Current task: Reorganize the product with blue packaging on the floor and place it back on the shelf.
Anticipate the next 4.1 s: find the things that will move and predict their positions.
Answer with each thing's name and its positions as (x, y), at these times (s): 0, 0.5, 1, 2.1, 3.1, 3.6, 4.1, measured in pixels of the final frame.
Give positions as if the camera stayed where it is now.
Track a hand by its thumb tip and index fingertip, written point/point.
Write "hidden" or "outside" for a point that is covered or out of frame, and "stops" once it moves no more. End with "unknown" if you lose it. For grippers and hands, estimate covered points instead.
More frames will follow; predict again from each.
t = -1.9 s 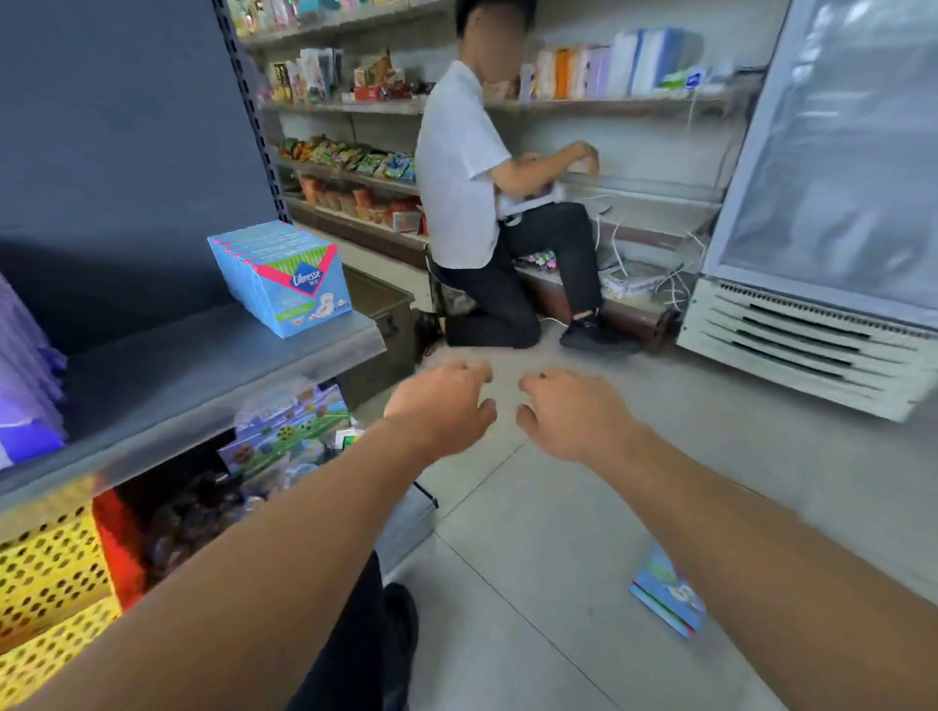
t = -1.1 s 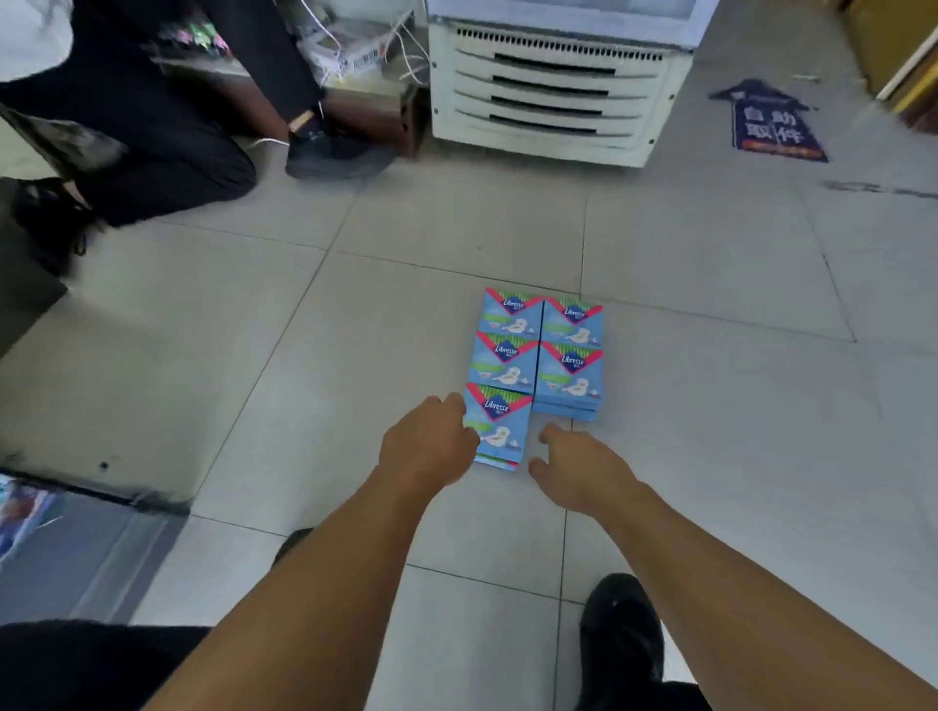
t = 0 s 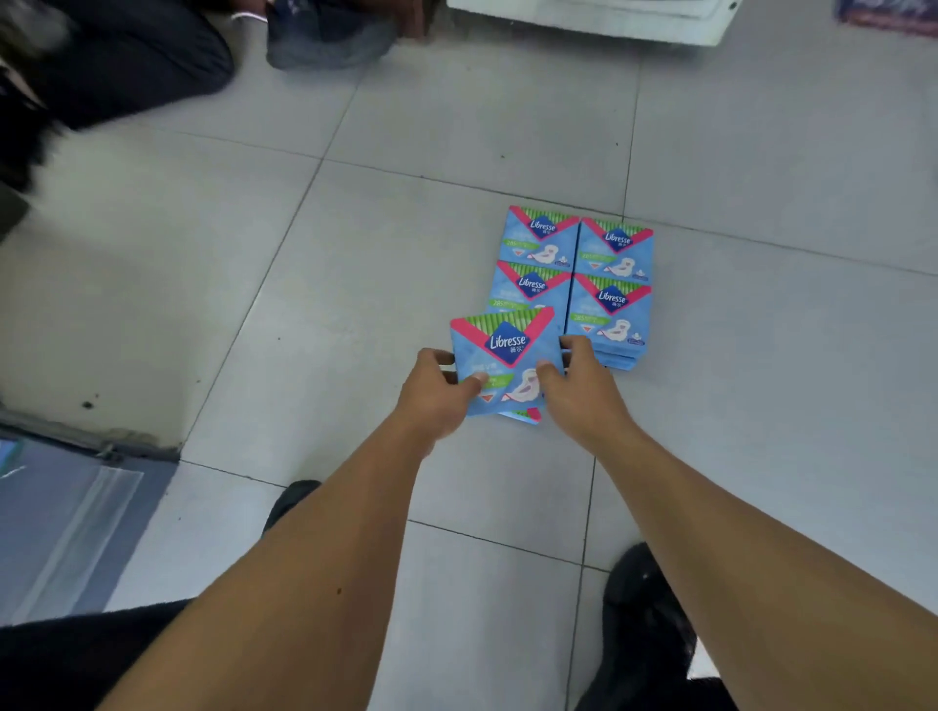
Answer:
blue Libresse pad pack: (507, 359) (18, 254) hidden hidden hidden hidden hidden
left hand: (485, 370)/(458, 360) outside unknown
right hand: (541, 355)/(551, 343) (110, 246)/(162, 186) unknown

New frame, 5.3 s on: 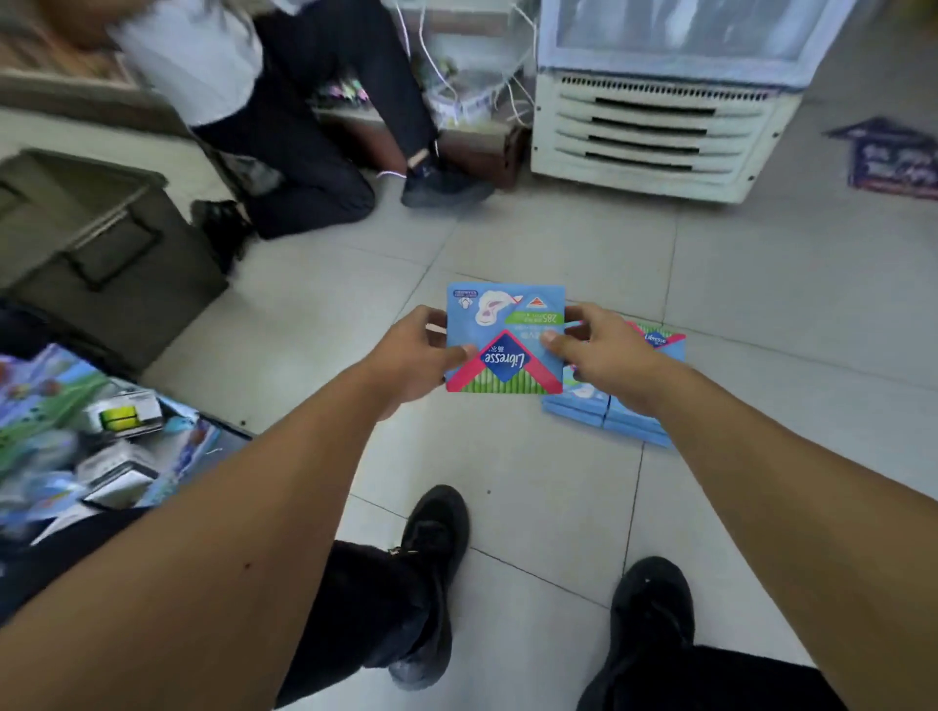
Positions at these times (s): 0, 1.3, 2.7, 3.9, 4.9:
blue Libresse pad pack: (504, 339) outside outside stops
blue Libresse pad pack: (640, 412) (640, 412) (640, 412) (640, 412) (643, 391)
left hand: (475, 347)/(457, 329) outside outside (451, 305)/(439, 290) (603, 385)/(600, 379)
right hand: (541, 335)/(546, 323) outside outside (587, 322)/(572, 288) (639, 400)/(665, 411)

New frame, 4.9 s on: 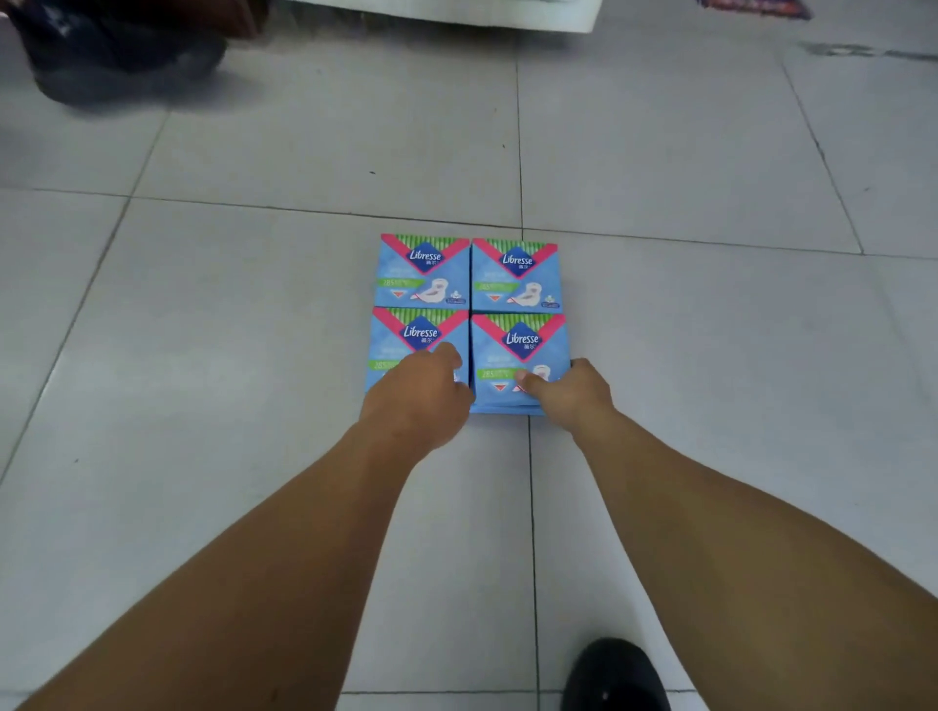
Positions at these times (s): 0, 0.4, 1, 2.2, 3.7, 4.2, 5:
blue Libresse pad pack: (520, 356) (529, 370) (420, 219) hidden hidden hidden hidden
left hand: (458, 375)/(453, 359) (473, 383)/(467, 372) (369, 240)/(348, 248) unknown
right hand: (517, 372)/(554, 374) (550, 377)/(559, 387) (526, 258)/(541, 245) unknown

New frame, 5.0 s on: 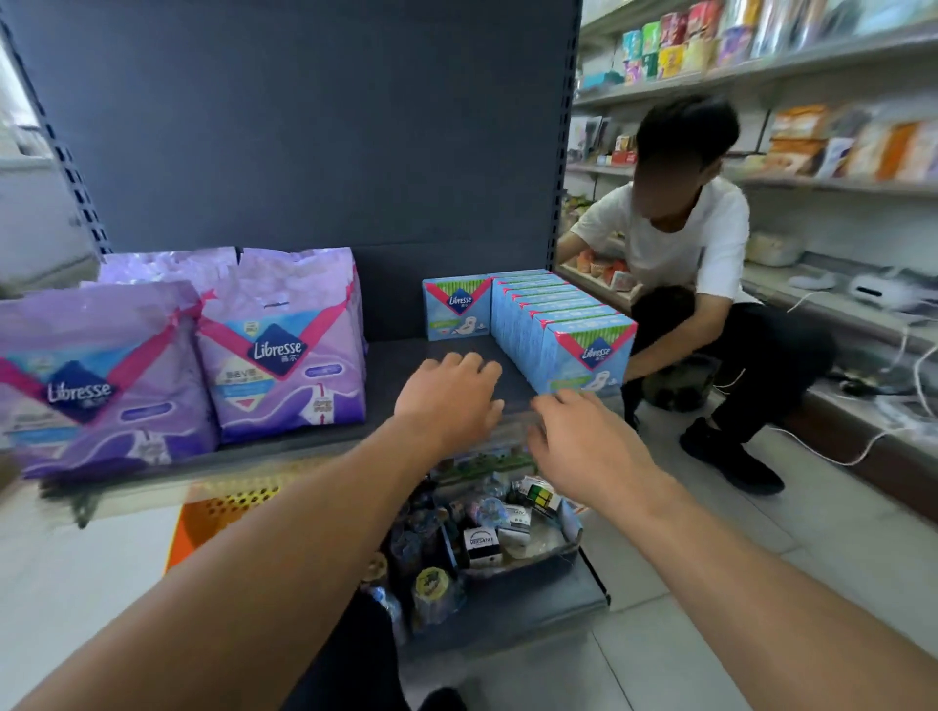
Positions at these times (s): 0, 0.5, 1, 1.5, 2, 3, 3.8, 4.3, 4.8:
blue Libresse pad pack: outside outside outside outside outside (773, 494) (456, 354) (467, 333) (469, 318)
left hand: (504, 395)/(494, 367) (883, 644)/(856, 576) outside outside outside (756, 501)/(724, 478) (441, 352)/(422, 309) (453, 336)/(441, 300) (450, 320)/(443, 288)
right hand: (529, 423)/(535, 410) (933, 680)/(927, 625) outside outside outside (829, 539)/(854, 531) (516, 416)/(524, 383) (488, 418)/(494, 393) (473, 389)/(482, 378)

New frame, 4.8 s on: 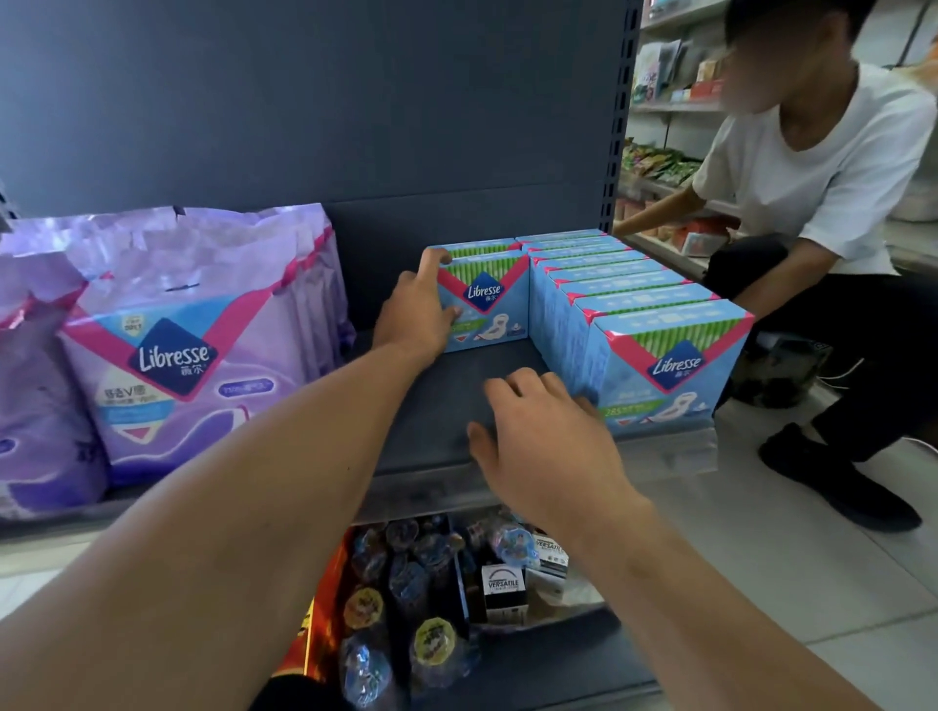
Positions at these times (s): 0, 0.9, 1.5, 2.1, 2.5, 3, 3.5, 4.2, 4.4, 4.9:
blue Libresse pad pack: (484, 301) (484, 294) (454, 282) stops
left hand: (455, 304)/(446, 258) (464, 310)/(442, 254) (480, 449)/(456, 396) outside unknown
right hand: (470, 418)/(488, 397) (456, 409)/(475, 384) (491, 492)/(519, 430) outside unknown

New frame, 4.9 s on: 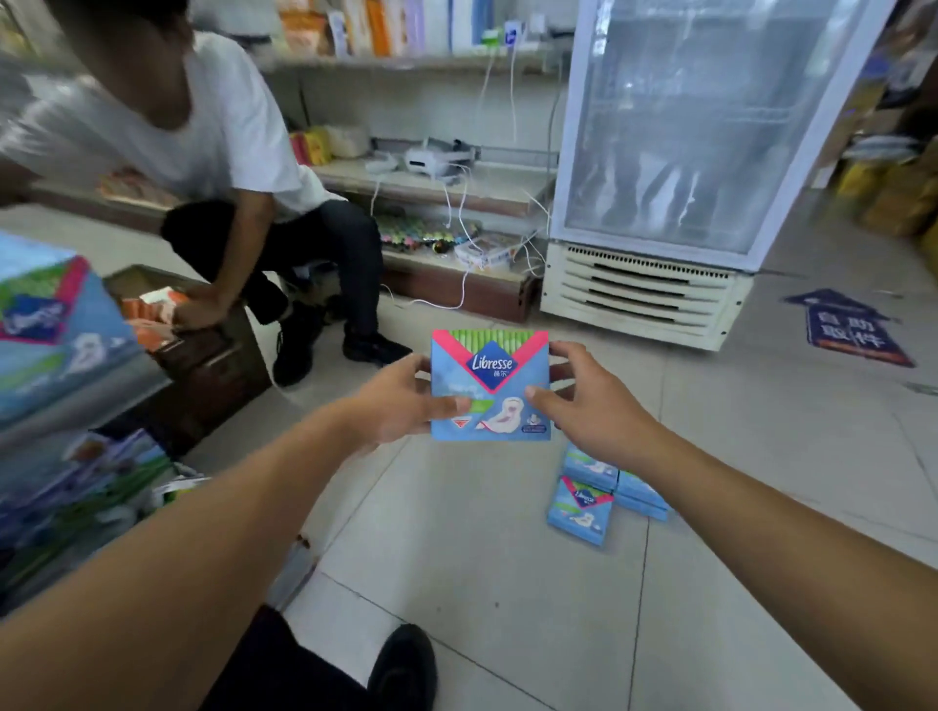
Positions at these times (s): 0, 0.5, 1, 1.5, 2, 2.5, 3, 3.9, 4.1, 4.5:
blue Libresse pad pack: (491, 386) (160, 380) outside outside outside outside outside outside hidden hidden
left hand: (469, 409)/(456, 381) (45, 422)/(35, 385) outside outside outside outside outside (467, 439)/(443, 391) (546, 457)/(527, 423) (565, 465)/(550, 452)
right hand: (527, 386)/(539, 345) (197, 373)/(211, 310) outside outside outside outside outside (521, 457)/(522, 405) (609, 488)/(613, 449) (627, 504)/(635, 486)

